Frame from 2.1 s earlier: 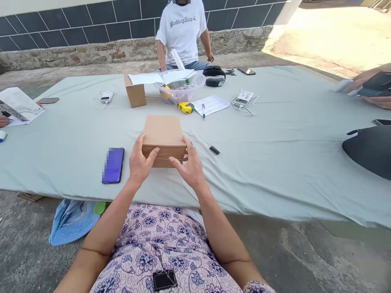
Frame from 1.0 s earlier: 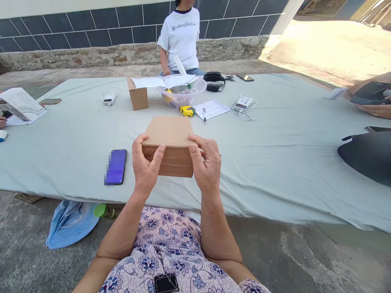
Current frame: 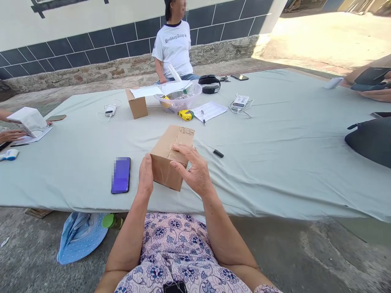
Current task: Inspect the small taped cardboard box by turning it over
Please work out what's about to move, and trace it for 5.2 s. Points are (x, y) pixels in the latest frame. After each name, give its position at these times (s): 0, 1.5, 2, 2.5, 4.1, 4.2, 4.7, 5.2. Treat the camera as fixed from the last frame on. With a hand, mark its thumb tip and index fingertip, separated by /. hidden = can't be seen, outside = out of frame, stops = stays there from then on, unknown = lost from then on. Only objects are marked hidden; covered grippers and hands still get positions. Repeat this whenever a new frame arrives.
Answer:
small taped cardboard box: (172, 156) (166, 162) (165, 170) (159, 158) (174, 154) (174, 153) (169, 156) (172, 148)
left hand: (146, 152)/(157, 158) (162, 173)/(150, 149) (134, 161)/(135, 149) (127, 155)/(135, 147) (142, 155)/(147, 149) (144, 154)/(147, 149) (149, 159)/(148, 150) (149, 155)/(153, 152)
right hand: (171, 161)/(169, 148) (169, 157)/(175, 147) (193, 144)/(188, 138) (189, 150)/(181, 140) (196, 146)/(202, 139) (195, 147)/(202, 141) (186, 151)/(194, 145) (185, 152)/(204, 129)

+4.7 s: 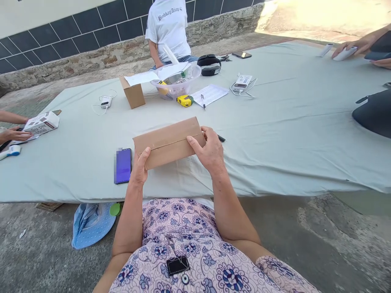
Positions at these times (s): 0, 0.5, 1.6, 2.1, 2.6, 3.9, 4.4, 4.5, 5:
small taped cardboard box: (169, 143) (172, 135) (166, 137) (164, 137) (164, 142) (165, 135) (165, 138) (168, 141) (163, 131)
left hand: (149, 147)/(148, 139) (149, 144)/(153, 141) (141, 148)/(141, 142) (135, 157)/(132, 139) (131, 149)/(138, 146) (151, 159)/(123, 136) (140, 148)/(147, 144) (144, 148)/(155, 146) (151, 147)/(162, 145)
right hand: (187, 137)/(195, 130) (186, 137)/(205, 112) (184, 143)/(187, 141) (184, 140)/(193, 142) (174, 158)/(180, 135) unknown

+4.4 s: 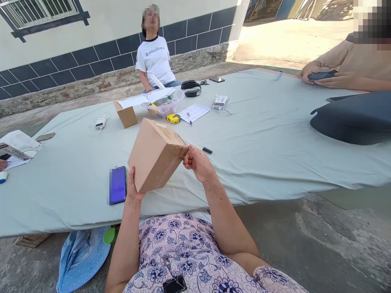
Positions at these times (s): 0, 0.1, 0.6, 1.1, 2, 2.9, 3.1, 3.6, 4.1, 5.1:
small taped cardboard box: (156, 155) (160, 157) (155, 148) (149, 145) (163, 153) (162, 155) (160, 155) (160, 147) (164, 151) (162, 158)
left hand: (134, 165)/(141, 161) (138, 165)/(148, 163) (145, 164)/(155, 161) (134, 163)/(148, 159) (139, 164)/(154, 163) (140, 166)/(145, 163) (136, 167)/(139, 160) (124, 169)/(138, 156) (130, 168)/(132, 151) (151, 170)/(136, 157)
right hand: (189, 143)/(187, 155) (189, 143)/(188, 155) (167, 161)/(169, 151) (158, 172)/(162, 152) (159, 173)/(179, 138) (183, 154)/(188, 148) (182, 158)/(185, 147) (195, 145)/(191, 148) (191, 146)/(190, 151) (183, 151)/(188, 149)

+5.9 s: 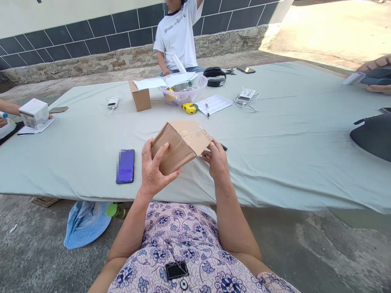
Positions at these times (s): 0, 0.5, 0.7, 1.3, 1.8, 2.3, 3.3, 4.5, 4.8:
small taped cardboard box: (180, 146) (183, 151) (185, 152) (191, 154) (191, 155) (186, 153) (183, 153) (173, 151) (174, 151)
left hand: (180, 169)/(167, 144) (185, 172)/(176, 158) (186, 173)/(183, 163) (174, 157)/(158, 135) (174, 142)/(173, 135) (172, 144)/(168, 140) (180, 148)/(167, 143) (162, 149)/(155, 143) (163, 148)/(157, 143)
right hand: (208, 140)/(206, 137) (195, 146)/(202, 122) (193, 141)/(193, 135) (207, 141)/(206, 138) (205, 142)/(205, 140) (206, 140)/(200, 138) (188, 150)/(198, 142) unknown

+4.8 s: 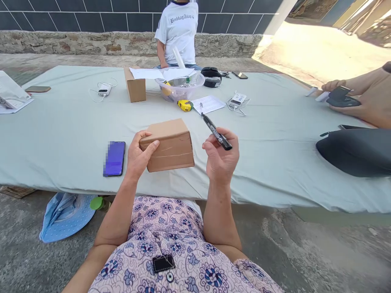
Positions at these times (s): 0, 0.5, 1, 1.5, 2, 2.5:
small taped cardboard box: (168, 146) (168, 145) (166, 146) (165, 143) (168, 133) (165, 129)
black marker pen: (216, 132) (213, 152) (212, 152) (199, 145) (196, 142) (196, 142)
left hand: (157, 142)/(151, 136) (157, 141)/(151, 136) (156, 142)/(150, 137) (155, 140)/(150, 135) (160, 135)/(155, 129) (144, 139)/(137, 127)
right hand: (205, 143)/(211, 131) (214, 157)/(210, 150) (220, 155)/(215, 148) (195, 148)/(194, 145) (190, 151)/(186, 141) (186, 151)/(184, 141)

